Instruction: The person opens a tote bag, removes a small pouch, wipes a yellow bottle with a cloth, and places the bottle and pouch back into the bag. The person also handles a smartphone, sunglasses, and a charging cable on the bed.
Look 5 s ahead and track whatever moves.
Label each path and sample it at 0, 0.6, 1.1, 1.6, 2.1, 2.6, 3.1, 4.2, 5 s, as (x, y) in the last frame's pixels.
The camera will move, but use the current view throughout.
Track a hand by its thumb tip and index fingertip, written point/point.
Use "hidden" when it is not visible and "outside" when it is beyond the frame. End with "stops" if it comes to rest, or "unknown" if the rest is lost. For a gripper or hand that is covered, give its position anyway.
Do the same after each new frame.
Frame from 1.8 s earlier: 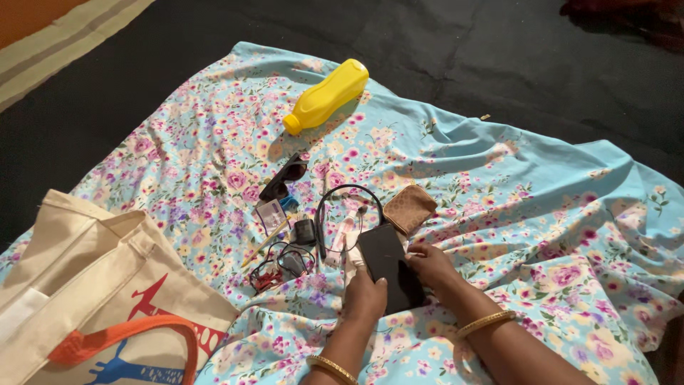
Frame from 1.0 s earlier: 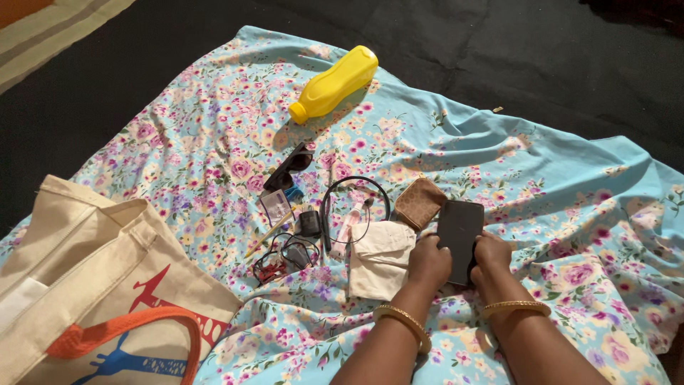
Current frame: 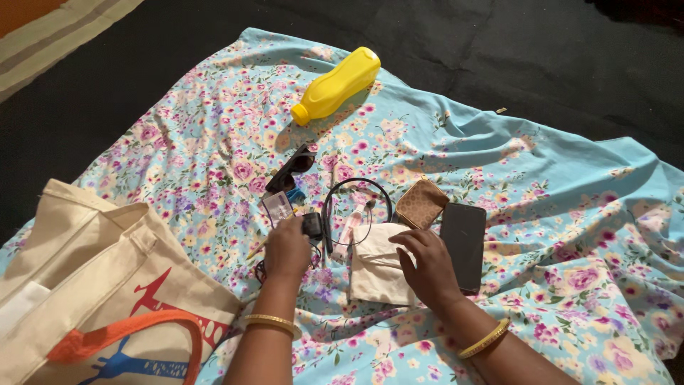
dark sunglasses: (291, 170) (291, 170) (291, 170) (296, 163) (295, 165) (346, 182) (429, 210) (383, 229) (387, 239)
yellow plastic bottle: (338, 84) (338, 84) (338, 84) (338, 84) (338, 84) (338, 84) (338, 84) (339, 61) (360, 131)
black charger with cable: (312, 226) (319, 221) stops
left hand: (304, 233)/(299, 217) (322, 237)/(320, 222) (315, 225)/(317, 225) (281, 177)/(275, 177) (280, 182)/(273, 177) (332, 172)/(330, 170) (413, 262)/(414, 243) (300, 104)/(288, 83) (352, 141)/(356, 92)
right hand: (399, 251)/(394, 241) (403, 276)/(398, 240) (403, 272)/(395, 259) (399, 267)/(397, 255) (401, 256)/(402, 249) (403, 220)/(396, 212) (433, 219)/(423, 213) (393, 222)/(395, 204) (387, 222)/(407, 180)

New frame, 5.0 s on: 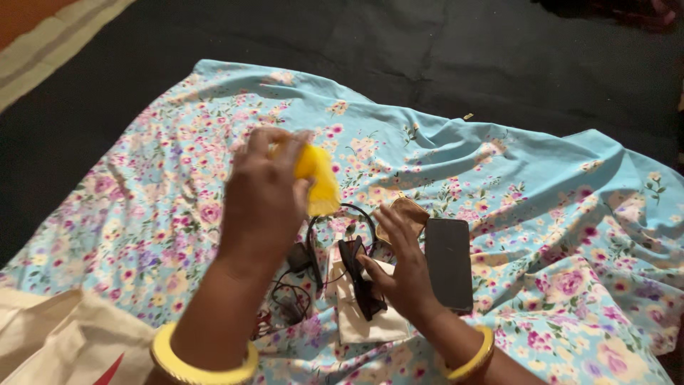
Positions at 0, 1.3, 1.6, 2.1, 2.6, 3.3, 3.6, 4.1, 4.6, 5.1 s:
yellow plastic bottle: (312, 176) (392, 240) (379, 246) (371, 268) (363, 274) (357, 270) (358, 255) (339, 228) (350, 232) (344, 237)
cream folded cloth: (369, 310) (346, 302) (293, 253) (348, 220) (348, 269) (323, 228) (304, 239) (317, 235) (306, 208) (283, 230)
left hand: (308, 183)/(305, 134) (341, 266)/(339, 274) (286, 257)/(276, 263) (376, 231)/(345, 181) (365, 282)/(342, 229) (361, 251)/(292, 191) (357, 272)/(291, 196) (372, 305)/(315, 213) (298, 249)/(296, 196) (341, 268)/(283, 185)
right hand: (359, 258)/(374, 212) (388, 232)/(400, 191) (380, 221)/(377, 196) (366, 243)/(367, 202) (363, 253)/(356, 208) (362, 246)/(348, 209) (374, 227)/(350, 203) (338, 241)/(371, 195) (363, 231)/(353, 189) (366, 232)/(335, 208)

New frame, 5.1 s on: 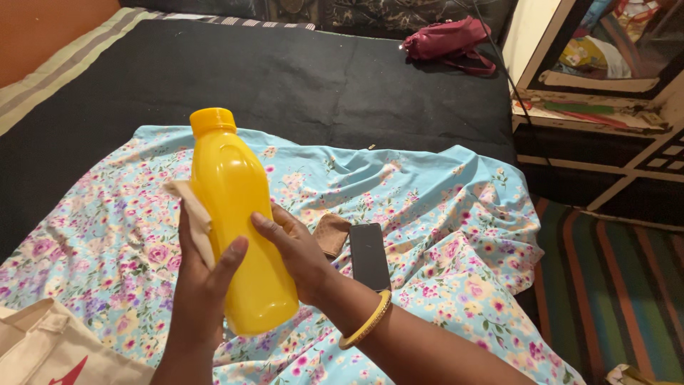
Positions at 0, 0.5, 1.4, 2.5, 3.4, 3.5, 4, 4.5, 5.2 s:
yellow plastic bottle: (243, 222) (235, 226) (236, 241) (223, 260) (232, 266) (236, 268) (228, 261) (224, 269) (226, 276)
cream folded cloth: (192, 217) (209, 222) (182, 222) (131, 165) (172, 185) (176, 186) (202, 224) (170, 223) (172, 183)
left hand: (240, 240)/(195, 196) (267, 266)/(187, 206) (192, 249)/(181, 213) (103, 194)/(116, 155) (198, 191)/(185, 175) (205, 192)/(194, 178) (256, 238)/(251, 217) (189, 253)/(183, 235) (160, 174)/(166, 179)
right hand: (259, 217)/(239, 208) (255, 212)/(251, 192) (237, 248)/(255, 195) (223, 290)/(244, 213) (229, 294)/(246, 224) (228, 295)/(246, 224) (225, 285)/(242, 223) (218, 291)/(237, 216) (226, 304)/(237, 230)

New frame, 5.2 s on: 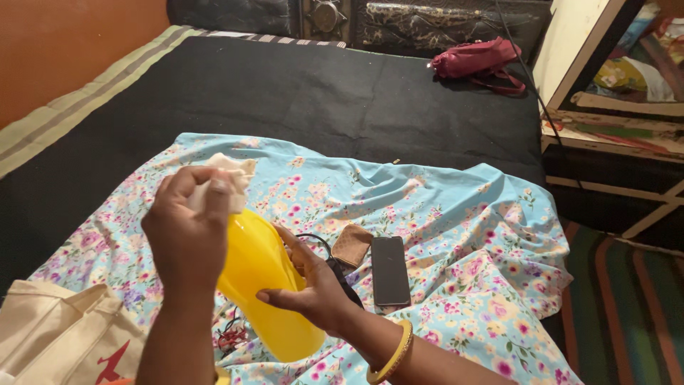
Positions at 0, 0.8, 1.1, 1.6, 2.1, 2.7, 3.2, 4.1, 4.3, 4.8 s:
yellow plastic bottle: (263, 273) (261, 263) (273, 250) (270, 247) (279, 221) (268, 215) (262, 229) (248, 260) (253, 251) (256, 239)
cream folded cloth: (224, 184) (213, 218) (229, 198) (228, 204) (248, 258) (248, 234) (223, 206) (186, 201) (188, 203) (216, 200)
left hand: (215, 176)/(218, 180) (195, 208)/(219, 202) (236, 215)/(222, 196) (257, 218)/(235, 199) (285, 267)/(262, 229) (297, 269)/(234, 215) (217, 217)/(229, 184) (205, 211)/(221, 186) (205, 200)/(213, 178) (233, 216)/(213, 181)
right hand: (263, 298)/(273, 231) (269, 278)/(277, 218) (275, 259)/(288, 209) (277, 253)/(288, 204) (291, 222)/(289, 190) (277, 223)/(279, 205) (273, 232)/(264, 207) (278, 246)/(247, 256) (278, 243)/(251, 245) (265, 247)/(261, 216)

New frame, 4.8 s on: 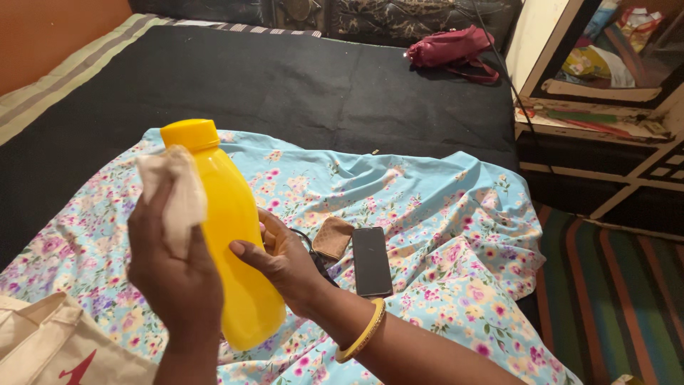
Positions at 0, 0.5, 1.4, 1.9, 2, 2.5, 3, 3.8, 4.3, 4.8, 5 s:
yellow plastic bottle: (226, 237) (215, 248) (229, 209) (236, 195) (235, 191) (239, 183) (223, 165) (251, 169) (216, 215) (217, 221) (227, 213)
cream folded cloth: (176, 198) (188, 198) (232, 241) (243, 253) (243, 267) (248, 263) (209, 283) (212, 290) (175, 227) (180, 232) (202, 224)
left hand: (197, 215)/(172, 178) (246, 191)/(233, 186) (263, 259)/(247, 223) (271, 271)/(261, 238) (276, 283)/(265, 254) (283, 278)/(264, 248) (280, 270)/(195, 255) (228, 276)/(203, 257) (199, 229)/(173, 201) (246, 246)/(173, 208) (264, 260)/(168, 203)
right hand: (235, 246)/(231, 214) (231, 269)/(238, 227) (246, 230)/(245, 189) (253, 215)/(253, 177) (254, 209)/(251, 175) (254, 203)/(259, 169) (237, 198)/(252, 150) (256, 200)/(279, 151) (233, 240)/(240, 188) (239, 220)/(252, 192) (231, 223)/(255, 188)

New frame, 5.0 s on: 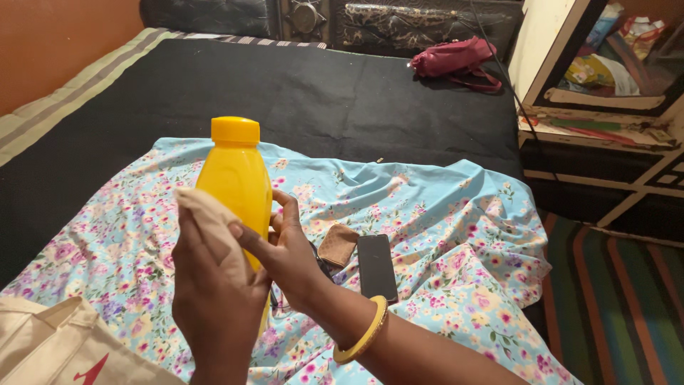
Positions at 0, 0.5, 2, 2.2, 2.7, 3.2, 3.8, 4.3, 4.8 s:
yellow plastic bottle: (237, 219) (231, 243) (222, 262) (215, 269) (227, 261) (239, 269) (241, 268) (239, 220) (235, 207)
cream folded cloth: (214, 230) (179, 211) (151, 219) (140, 230) (135, 217) (195, 184) (205, 184) (235, 235) (228, 237)
left hand: (272, 265)/(183, 210) (249, 257)/(191, 180) (201, 205)/(185, 174) (172, 210)/(179, 187) (161, 193)/(136, 194) (214, 174)/(184, 147) (241, 208)/(209, 169) (255, 265)/(229, 228) (253, 260)/(209, 230)
right hand: (241, 229)/(264, 195) (246, 229)/(242, 199) (231, 287)/(237, 213) (238, 290)/(230, 220) (239, 283)/(246, 212) (240, 288)/(247, 216) (239, 283)/(247, 217) (253, 239)/(269, 180) (250, 226)/(266, 170)

